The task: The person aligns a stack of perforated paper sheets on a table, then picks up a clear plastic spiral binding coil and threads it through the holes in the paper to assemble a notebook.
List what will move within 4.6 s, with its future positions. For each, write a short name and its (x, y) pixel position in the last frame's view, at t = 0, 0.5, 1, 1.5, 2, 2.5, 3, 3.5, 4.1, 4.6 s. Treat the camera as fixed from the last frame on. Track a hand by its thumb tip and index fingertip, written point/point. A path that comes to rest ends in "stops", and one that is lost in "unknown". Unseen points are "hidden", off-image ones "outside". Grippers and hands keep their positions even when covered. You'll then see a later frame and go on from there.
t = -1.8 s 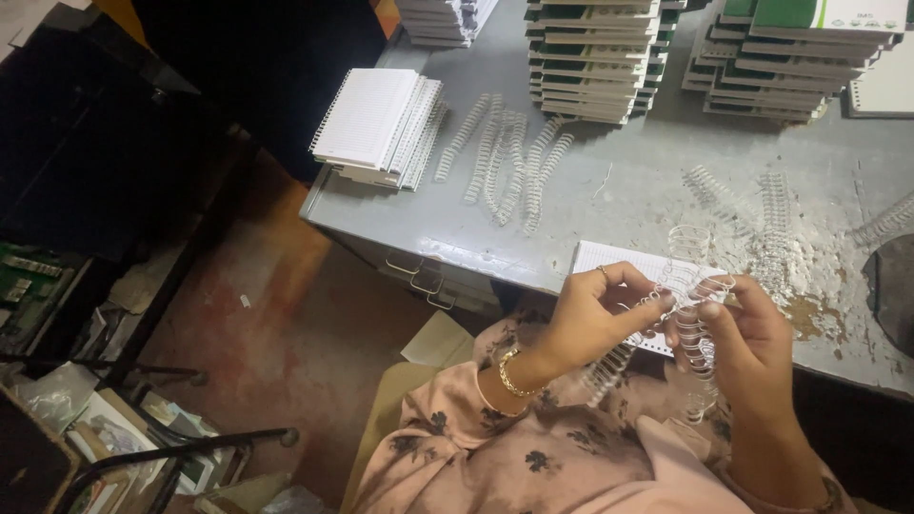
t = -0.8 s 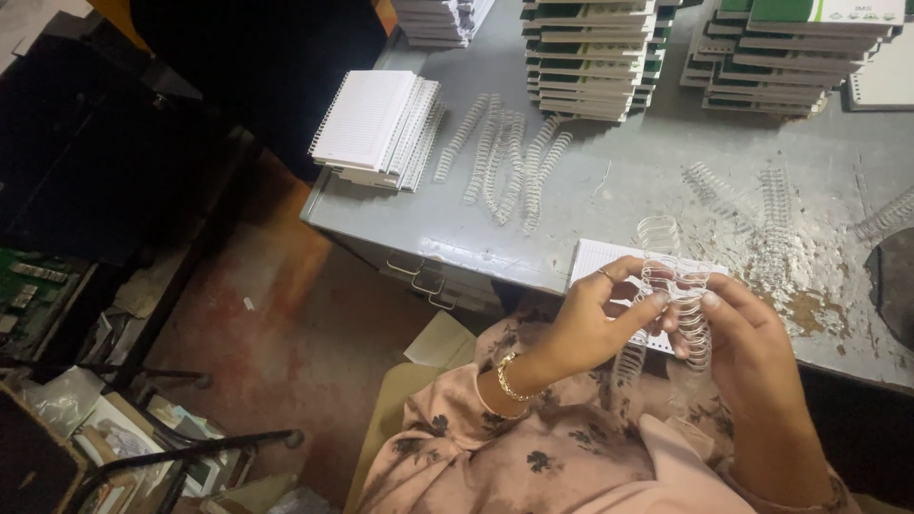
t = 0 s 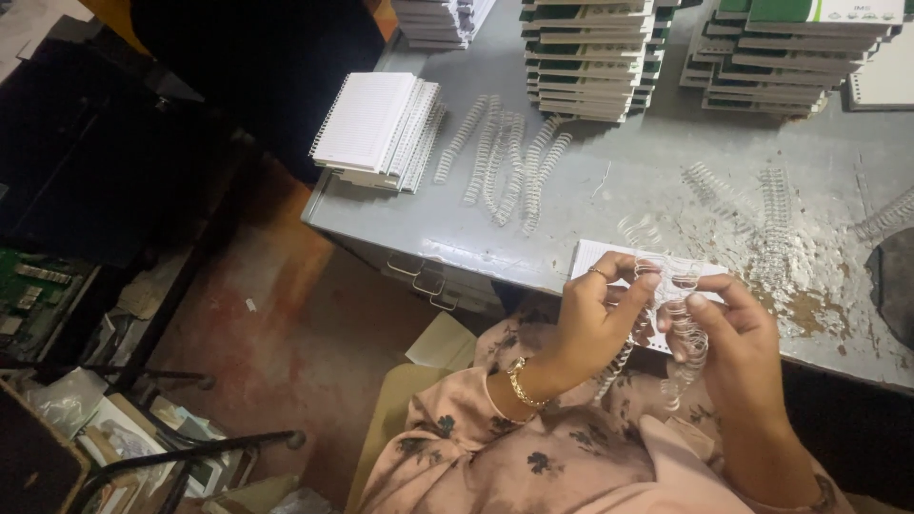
tangled white binding coils: (663, 303) (664, 303) (664, 291) (659, 295) (660, 295) (671, 294) (671, 301) (669, 294) (675, 292) (674, 287)
left hand: (654, 280)/(650, 274) (652, 278)/(655, 281) (648, 279)/(646, 283) (649, 272)/(647, 270) (661, 274)/(655, 278) (668, 283)/(666, 276) (667, 286)/(676, 271) (663, 286)/(668, 274) (667, 287)/(655, 256) (667, 285)/(656, 261)
right hand: (690, 302)/(686, 294) (686, 304)/(690, 288) (663, 311)/(692, 293) (673, 303)/(683, 279) (670, 302)/(688, 281) (678, 288)/(698, 280) (689, 293)/(697, 285) (682, 291)/(686, 294) (679, 294)/(696, 289) (694, 296)/(729, 250)

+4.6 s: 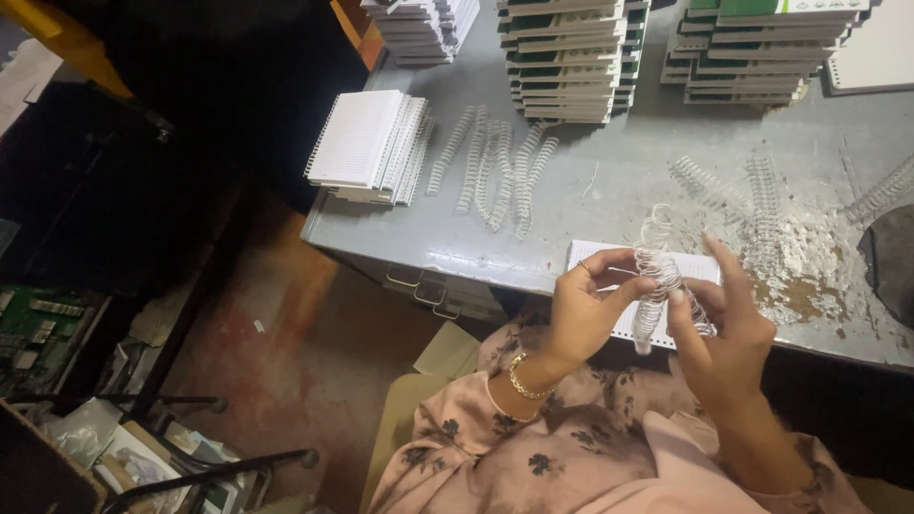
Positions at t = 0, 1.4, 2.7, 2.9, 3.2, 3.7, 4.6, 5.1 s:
tangled white binding coils: (660, 283) (668, 299) (691, 302) (688, 307) (683, 311) (673, 315) (679, 309) (673, 316)
left hand: (651, 281)/(641, 258) (665, 289)/(654, 266) (682, 304)/(663, 280) (682, 305)/(661, 285) (678, 300)/(659, 285) (666, 295)/(659, 284) (664, 296)/(646, 280) (660, 294)/(649, 279)
right hand: (679, 291)/(709, 243) (693, 296)/(692, 273) (693, 300)/(735, 259) (700, 295)/(706, 271) (697, 293)/(711, 286) (690, 306)/(701, 289) (682, 320)/(703, 279) (686, 321)/(694, 300)

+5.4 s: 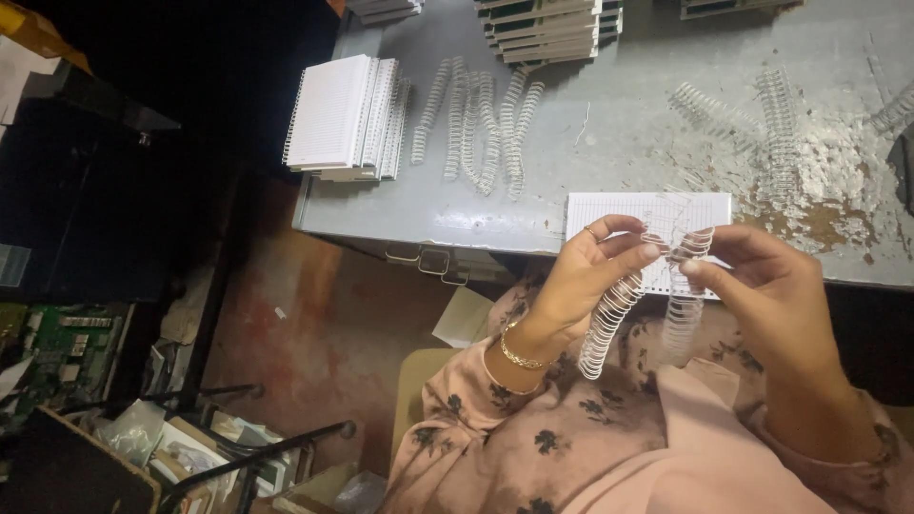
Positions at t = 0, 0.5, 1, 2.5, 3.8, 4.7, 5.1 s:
tangled white binding coils: (668, 266) (667, 268) (671, 273) (686, 279) (667, 269) (664, 263) (667, 259)
left hand: (651, 256)/(642, 226) (649, 254)/(640, 222) (648, 261)/(655, 226) (652, 279)/(666, 260) (638, 265)/(616, 267) (644, 260)/(626, 258) (641, 259)/(623, 257)
right hand: (683, 270)/(697, 243) (692, 263)/(703, 232) (693, 271)/(688, 241) (690, 281)/(706, 265) (690, 274)/(706, 268) (686, 263)/(690, 245) (688, 258)/(689, 251)

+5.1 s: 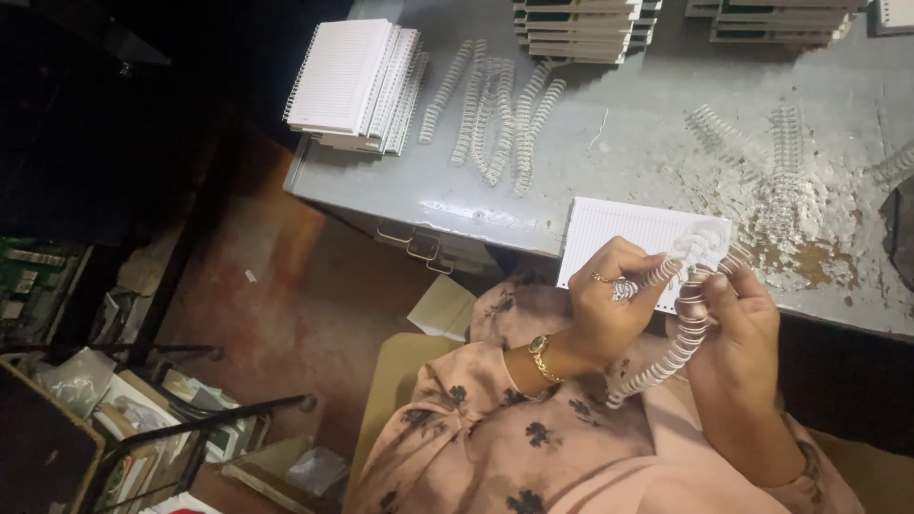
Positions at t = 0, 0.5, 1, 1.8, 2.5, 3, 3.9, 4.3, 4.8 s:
tangled white binding coils: (693, 274) (678, 281) (681, 270) (686, 278) (688, 287) (681, 291) (678, 293) (677, 301) (677, 313)
left hand: (672, 270)/(655, 265) (656, 269)/(645, 270) (673, 254)/(663, 238) (681, 270)/(679, 265) (670, 286)/(684, 259) (667, 278)/(669, 269) (663, 282)/(614, 312) (665, 295)/(667, 280) (677, 299)/(677, 292)
right hand: (710, 276)/(710, 268) (698, 271)/(685, 273) (698, 267)/(716, 257) (697, 282)/(716, 264) (702, 287)/(726, 268) (691, 301)/(715, 284) (690, 310)/(708, 291) (685, 315)/(703, 301) (690, 300)/(700, 274)

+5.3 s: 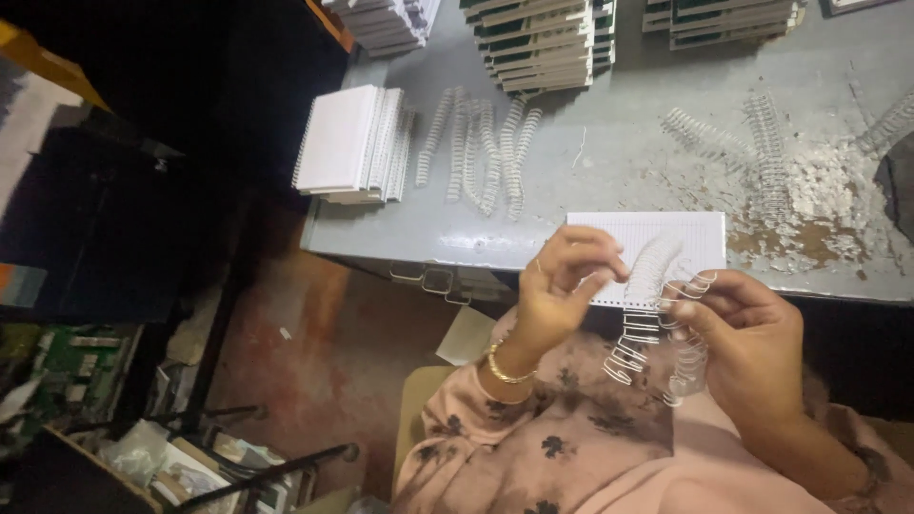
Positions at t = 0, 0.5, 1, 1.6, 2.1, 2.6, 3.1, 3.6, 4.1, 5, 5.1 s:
tangled white binding coils: (663, 311) (640, 300) (641, 302) (655, 307) (643, 320) (645, 321) (653, 294) (674, 278) (671, 269) (667, 273) (666, 275)
left hand: (609, 274)/(615, 259) (634, 311)/(646, 277) (634, 323)/(637, 269) (621, 313)/(654, 285) (620, 308)/(656, 283) (606, 303)/(649, 282) (613, 319)/(612, 249) (637, 296)/(643, 258) (641, 281)/(632, 244) (631, 262)/(645, 252) (637, 262)/(651, 257)
right hand: (675, 306)/(691, 289) (676, 322)/(679, 316) (657, 318)/(667, 328) (678, 335)/(690, 308) (657, 344)/(669, 334) (666, 344)/(690, 336) (688, 289)/(700, 279) (692, 276)/(708, 260) (681, 265)/(699, 251) (685, 269)/(704, 255) (686, 265)/(707, 254)

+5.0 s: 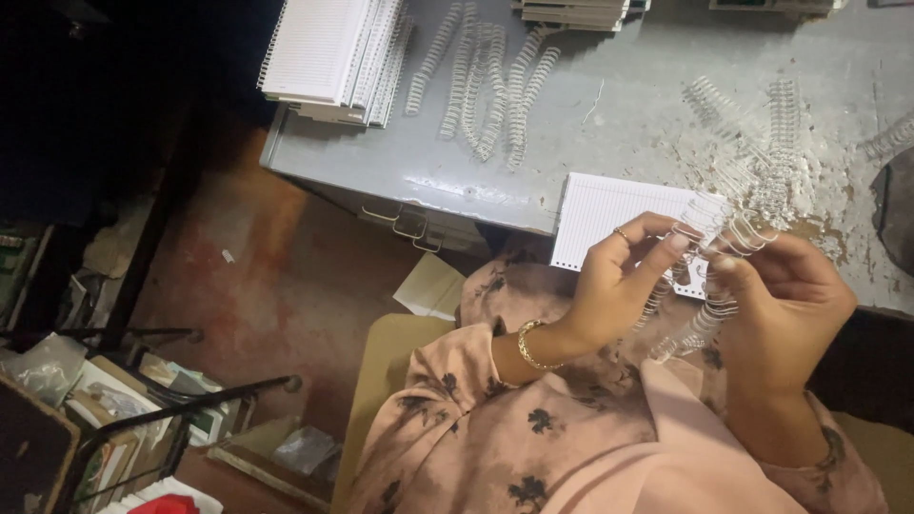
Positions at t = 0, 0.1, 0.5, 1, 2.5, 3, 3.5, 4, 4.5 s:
tangled white binding coils: (706, 257) (701, 258) (708, 260) (710, 259) (733, 249) (716, 250) (725, 256) (722, 260) (700, 263)
left hand: (678, 241)/(688, 231) (680, 242)/(689, 237) (678, 246)/(696, 257) (683, 248)/(704, 255) (701, 292)/(710, 215) (692, 248)/(691, 236) (680, 263)/(694, 240) (672, 253)/(707, 234) (677, 225)/(689, 231)
right hand: (719, 255)/(745, 243) (720, 251)/(749, 242) (733, 258)/(766, 248) (728, 268)/(762, 250) (750, 255)/(775, 248) (729, 250)/(758, 245) (722, 253)/(753, 240) (721, 247)/(740, 225) (694, 234)/(702, 213)

